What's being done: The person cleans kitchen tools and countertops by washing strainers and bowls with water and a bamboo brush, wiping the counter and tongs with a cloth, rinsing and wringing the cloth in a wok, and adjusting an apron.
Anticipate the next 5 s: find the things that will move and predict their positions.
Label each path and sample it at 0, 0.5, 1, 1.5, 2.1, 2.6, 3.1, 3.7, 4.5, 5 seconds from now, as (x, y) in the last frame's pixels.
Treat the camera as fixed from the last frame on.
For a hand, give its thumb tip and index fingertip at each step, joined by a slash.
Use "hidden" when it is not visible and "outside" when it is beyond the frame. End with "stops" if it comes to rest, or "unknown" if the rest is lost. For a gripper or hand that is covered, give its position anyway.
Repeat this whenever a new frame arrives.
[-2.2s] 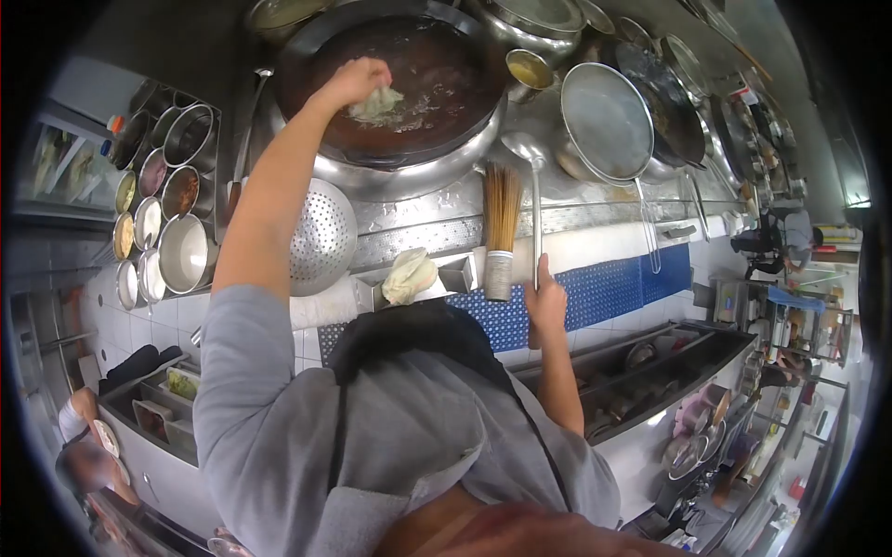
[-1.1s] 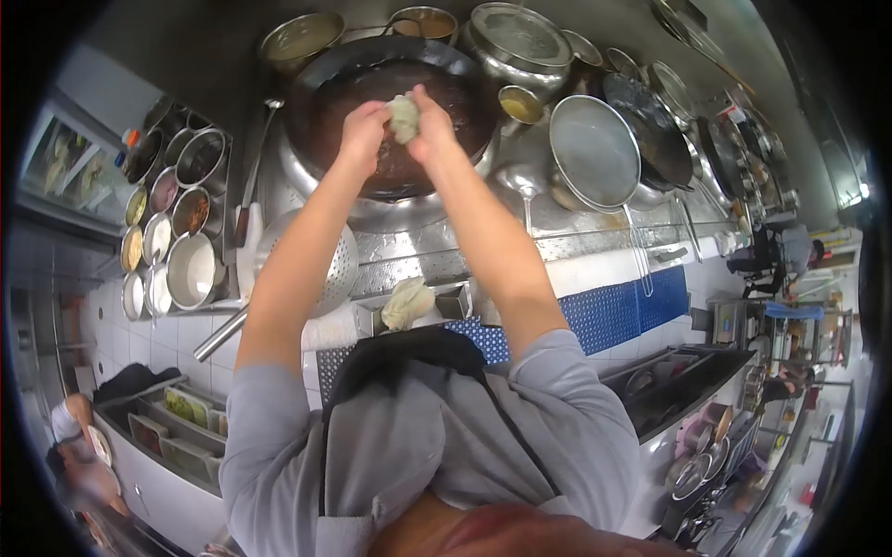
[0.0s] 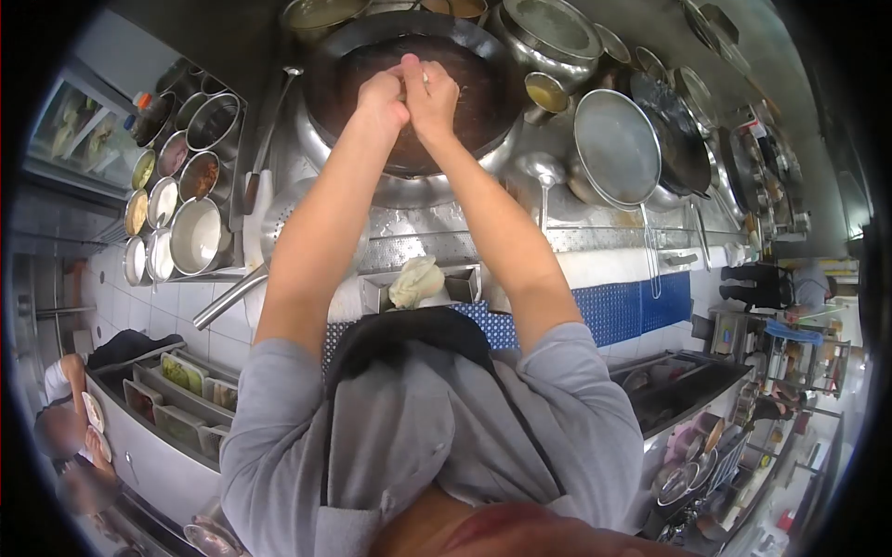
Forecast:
pale green wiping cloth: (469, 111) (515, 135) hidden hidden hidden hidden (594, 422) (613, 460) (598, 475) (577, 480)
left hand: (400, 66)/(408, 64) (489, 96)/(496, 99) (543, 170)/(549, 169) (540, 234)/(543, 237) (502, 241)/(507, 245) (509, 316)/(516, 321) (637, 418)/(640, 420) (629, 462)/(635, 459) (633, 469)/(637, 472) (594, 481)/(599, 489)
right hand: (411, 59)/(411, 78) (529, 104)/(501, 118) (554, 149)/(528, 158) (501, 166)/(508, 181) (478, 176)/(477, 179) (513, 249)/(512, 256) (607, 439)/(612, 430) (634, 478)/(633, 476) (621, 506)/(618, 504) (575, 489)/(582, 496)

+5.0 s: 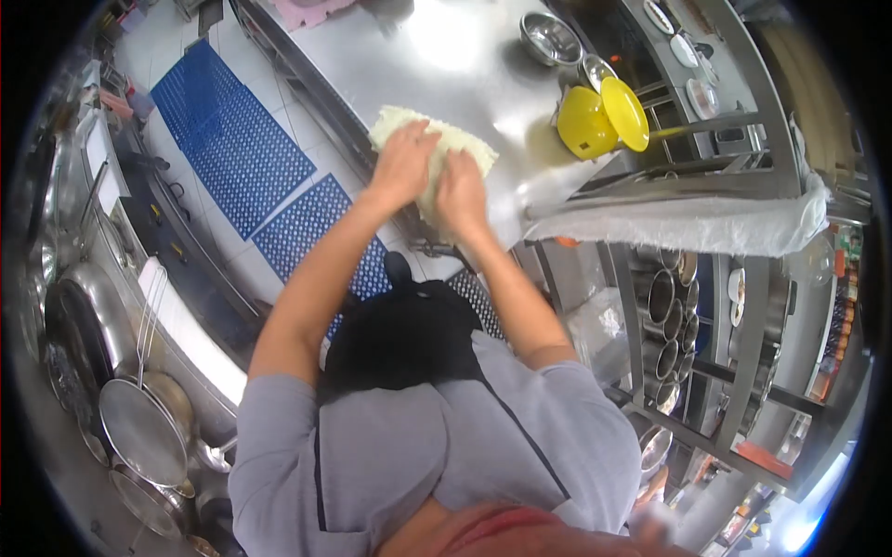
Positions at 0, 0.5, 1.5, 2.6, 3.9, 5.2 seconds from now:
pale green wiping cloth: (433, 156) (425, 111) (354, 68) (395, 369) (382, 160) (382, 160)
steel ladle with wooden handle: (216, 454) (216, 454) (216, 454) (216, 454) (216, 454) outside
left hand: (421, 153)/(432, 131) (434, 106)/(444, 80) (354, 57)/(331, 42) (372, 402)/(382, 372) (420, 442)/(415, 437) (362, 502)/(344, 520)
right hand: (447, 175)/(456, 150) (441, 113)/(463, 94) (359, 53)/(359, 31) (358, 347)/(365, 346) (285, 353)/(298, 349) (191, 556)/(191, 551)

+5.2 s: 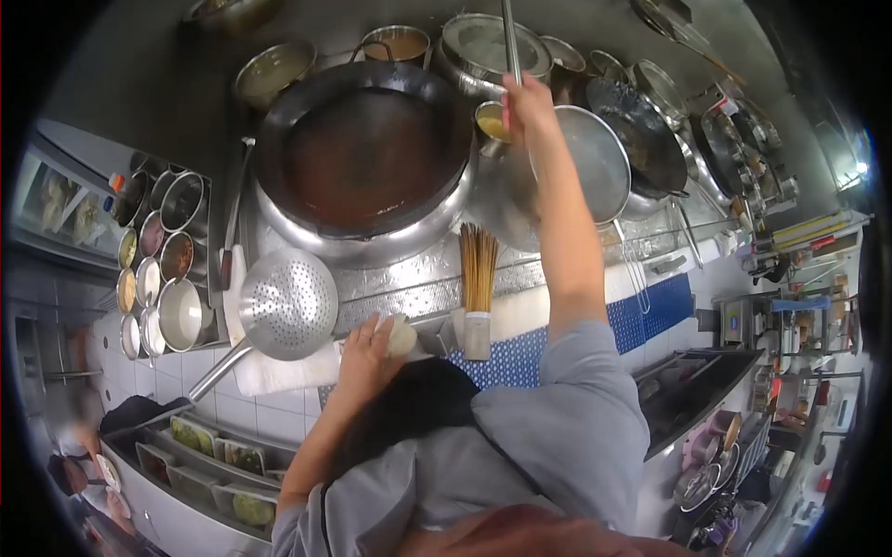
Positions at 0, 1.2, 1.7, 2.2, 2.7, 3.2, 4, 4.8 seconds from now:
steel ladle with wooden handle: (510, 35) (506, 299) stops
cream hand towel: hidden (396, 385) (409, 374) (406, 389) (399, 375) (407, 384) (401, 359) (401, 359)
left hand: (397, 360)/(389, 321) (399, 398)/(401, 396) (401, 394)/(406, 391) (412, 385)/(431, 393) (406, 372)/(418, 374) (403, 390)/(418, 395) (358, 405)/(361, 395) (405, 443)/(420, 446)
right hand: (505, 82)/(503, 90) (407, 422)/(411, 414) (417, 420)/(420, 416) (410, 403)/(415, 398) (382, 414)/(389, 406) (390, 415)/(406, 405) (430, 477)/(437, 470) outside/(444, 555)

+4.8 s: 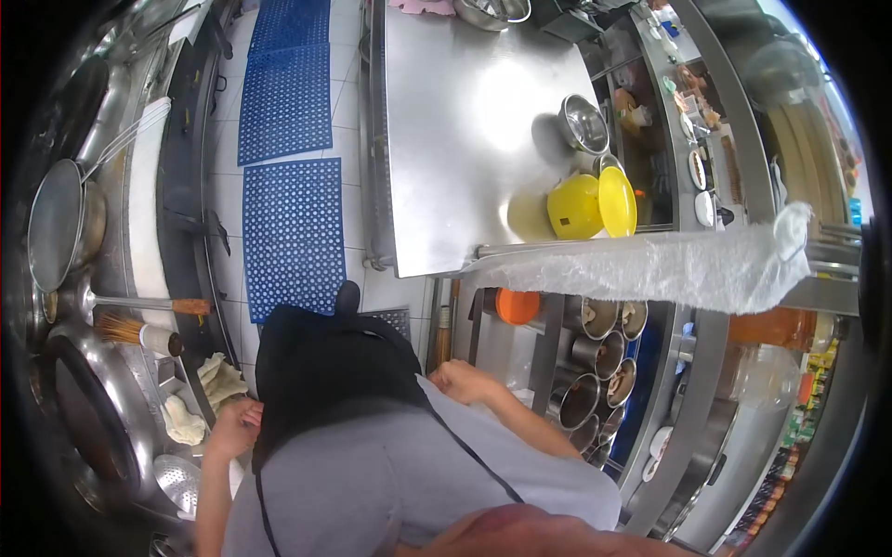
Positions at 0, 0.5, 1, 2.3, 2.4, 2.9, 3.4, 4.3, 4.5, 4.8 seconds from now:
left hand: (255, 429)/(263, 411) (238, 371)/(239, 362) (210, 325)/(206, 318) (278, 420)/(275, 402) (276, 418)/(273, 403) (252, 359)/(249, 365) (296, 311)/(291, 314) (226, 374)/(242, 366) (241, 381)/(264, 368) (236, 349)/(254, 340)
right hand: (439, 398)/(430, 392) (431, 381)/(428, 379) (420, 308)/(418, 308) (304, 315)/(324, 310) (307, 313)/(323, 309) (377, 309)/(376, 310) (438, 325)/(436, 323) (308, 288)/(326, 290) (283, 301)/(285, 296) (306, 311)/(310, 308)

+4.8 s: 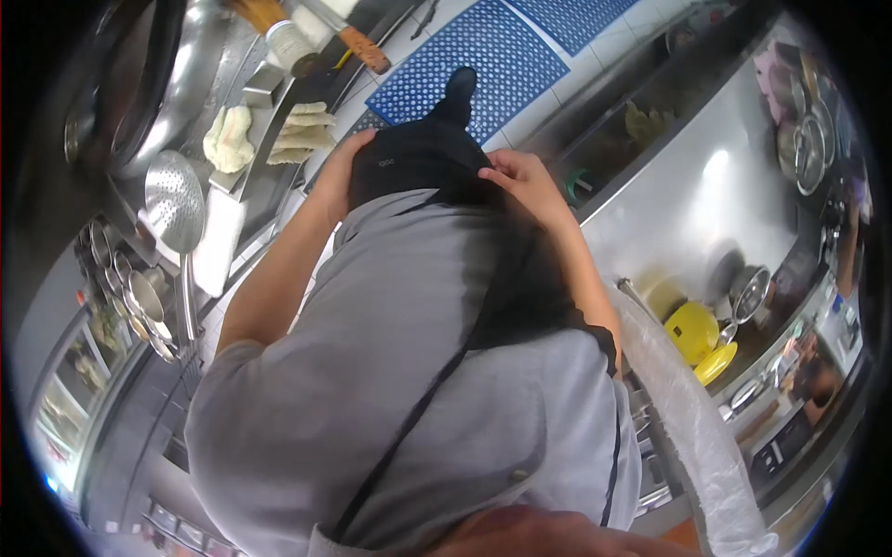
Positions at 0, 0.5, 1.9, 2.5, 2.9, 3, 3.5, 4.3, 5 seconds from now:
left hand: (373, 130)/(392, 137) (465, 110)/(465, 110) (466, 127)/(463, 127) unknown
right hand: (480, 173)/(483, 173) (516, 191)/(521, 191) (514, 186)/(510, 184) (535, 200)/(525, 184) (550, 184)/(543, 172) (546, 150)/(543, 140) (525, 184)/(527, 182) (534, 187)/(528, 167) (544, 215)/(549, 246)

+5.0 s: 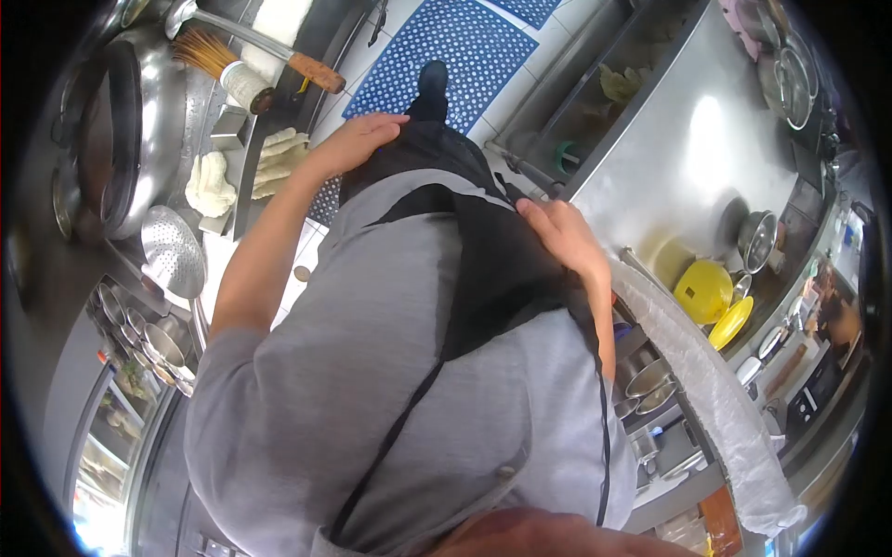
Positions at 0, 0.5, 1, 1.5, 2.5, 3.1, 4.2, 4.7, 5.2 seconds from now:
left hand: (395, 131)/(404, 121) (391, 161)/(403, 130) (399, 139)/(394, 140) (402, 120)/(406, 132) (421, 129)/(429, 114) (379, 113)/(365, 112) (368, 191)/(361, 189) (362, 181)/(355, 134) (362, 186)/(359, 129)
right hand: (524, 201)/(537, 230) (527, 207)/(532, 228) (524, 204)/(534, 229) (518, 201)/(526, 221) (487, 170)/(483, 161) (467, 152)/(465, 142) (414, 149)/(411, 134) (412, 160)/(390, 144) (413, 163)/(387, 139)

